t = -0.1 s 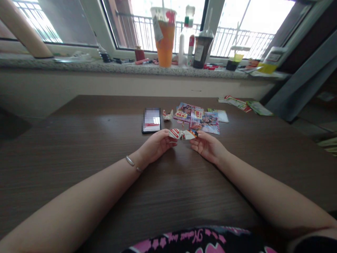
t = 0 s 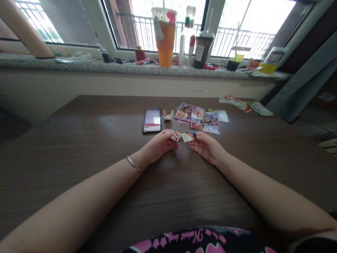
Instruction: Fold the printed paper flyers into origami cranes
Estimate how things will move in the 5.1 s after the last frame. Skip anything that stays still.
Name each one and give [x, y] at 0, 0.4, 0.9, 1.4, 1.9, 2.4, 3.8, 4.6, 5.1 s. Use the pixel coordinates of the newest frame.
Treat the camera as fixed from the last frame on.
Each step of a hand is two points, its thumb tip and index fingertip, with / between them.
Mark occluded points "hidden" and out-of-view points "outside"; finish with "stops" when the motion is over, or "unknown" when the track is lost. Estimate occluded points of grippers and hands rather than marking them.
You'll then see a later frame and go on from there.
printed paper origami crane: [182, 137] [184, 138] [184, 140] [184, 138] [184, 139] [184, 137] [186, 132] [187, 129] [183, 129]
left hand: [176, 133]/[177, 136] [182, 138]/[180, 139] [183, 139]/[180, 142] [180, 135]/[182, 139] [178, 136]/[182, 136] [177, 136]/[182, 136] [178, 133]/[180, 133] [173, 127]/[172, 134] [175, 132]/[169, 130]
right hand: [195, 137]/[195, 135] [190, 136]/[190, 136] [188, 138]/[186, 138] [187, 137]/[185, 136] [189, 137]/[186, 136] [188, 136]/[186, 135] [193, 133]/[189, 132] [198, 128]/[198, 134] [192, 132]/[189, 135]

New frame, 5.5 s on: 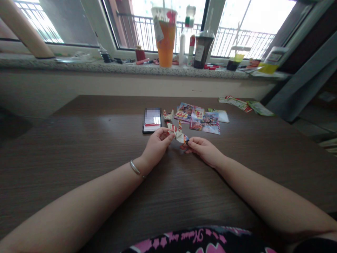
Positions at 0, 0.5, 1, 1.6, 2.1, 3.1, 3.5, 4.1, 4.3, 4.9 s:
printed paper origami crane: [179, 134] [182, 143] [183, 137] [169, 122] [168, 114] stops
colorful square printed flyer: [205, 122] [205, 122] [205, 122] [205, 122] [205, 122] [205, 122] [204, 124] [194, 134] [191, 139] [187, 144]
left hand: [176, 135]/[173, 134] [179, 138]/[175, 139] [170, 135]/[165, 133] [166, 132]/[163, 131] [167, 130]/[165, 129] [167, 131]/[164, 131] [169, 132]/[167, 131] [175, 137]/[175, 135] [178, 141]/[180, 141] [182, 160]/[186, 144]
right hand: [186, 142]/[184, 145] [187, 143]/[187, 140] [187, 135]/[190, 136] [174, 123]/[174, 123] [173, 114]/[172, 115] [191, 141]/[190, 140] [202, 136]/[201, 129] [195, 154]/[187, 140] [192, 158]/[183, 145] [195, 159]/[186, 142]

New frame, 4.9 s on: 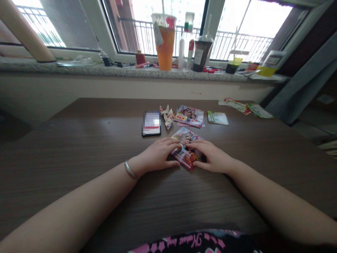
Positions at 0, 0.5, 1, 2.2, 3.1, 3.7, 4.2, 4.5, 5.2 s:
left hand: [181, 165]/[185, 148] [179, 152]/[181, 149] [175, 146]/[179, 134] [172, 146]/[180, 145] [176, 149]/[182, 148] [181, 164]/[189, 149] [183, 166]/[192, 153] [183, 167]/[192, 152] unknown
right hand: [194, 164]/[185, 147] [197, 166]/[188, 145] [198, 150]/[195, 147] [198, 145]/[193, 144] [196, 146]/[191, 142] [201, 148]/[194, 145] [195, 150]/[196, 150] [194, 152]/[193, 153] [200, 149]/[196, 151]

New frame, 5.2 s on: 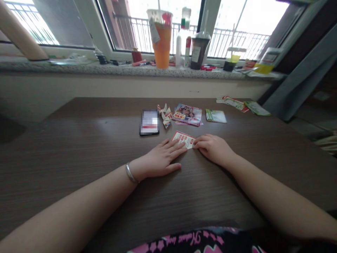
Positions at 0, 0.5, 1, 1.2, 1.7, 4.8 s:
right hand: [199, 147]/[194, 149] [206, 144]/[201, 146] [211, 143]/[206, 145] [212, 143]/[208, 145] [197, 152]/[191, 150] [196, 152]/[189, 150]

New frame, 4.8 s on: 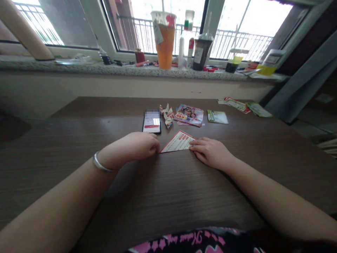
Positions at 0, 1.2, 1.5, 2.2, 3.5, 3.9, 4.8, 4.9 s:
colorful square printed flyer: [181, 143] [182, 144] [180, 146] [188, 148] [181, 154] stops
left hand: [156, 150]/[157, 152] [170, 150]/[178, 146] [174, 155]/[180, 150] [178, 162]/[187, 161] [171, 162]/[175, 148] [173, 162]/[175, 149] [173, 158]/[170, 154] [173, 155]/[169, 153]
right hand: [196, 152]/[189, 151] [203, 146]/[209, 150] [196, 151]/[196, 147] [190, 166]/[187, 142] [196, 158]/[188, 149] stops

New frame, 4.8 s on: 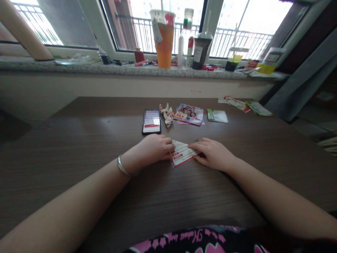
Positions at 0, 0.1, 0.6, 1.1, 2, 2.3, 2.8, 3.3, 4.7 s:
left hand: [174, 156]/[171, 152] [174, 153]/[170, 151] [173, 158]/[174, 152] [175, 156]/[175, 149] [177, 160]/[181, 146] [175, 160]/[181, 137] [173, 154]/[178, 135] [175, 152]/[176, 127] [177, 156]/[186, 149]
right hand: [196, 156]/[188, 149] [195, 156]/[188, 149] [195, 156]/[189, 152] [193, 158]/[189, 152] [189, 155]/[190, 156] [190, 155]/[191, 156] [190, 158]/[192, 159] [189, 162]/[187, 154] [196, 145]/[198, 141]

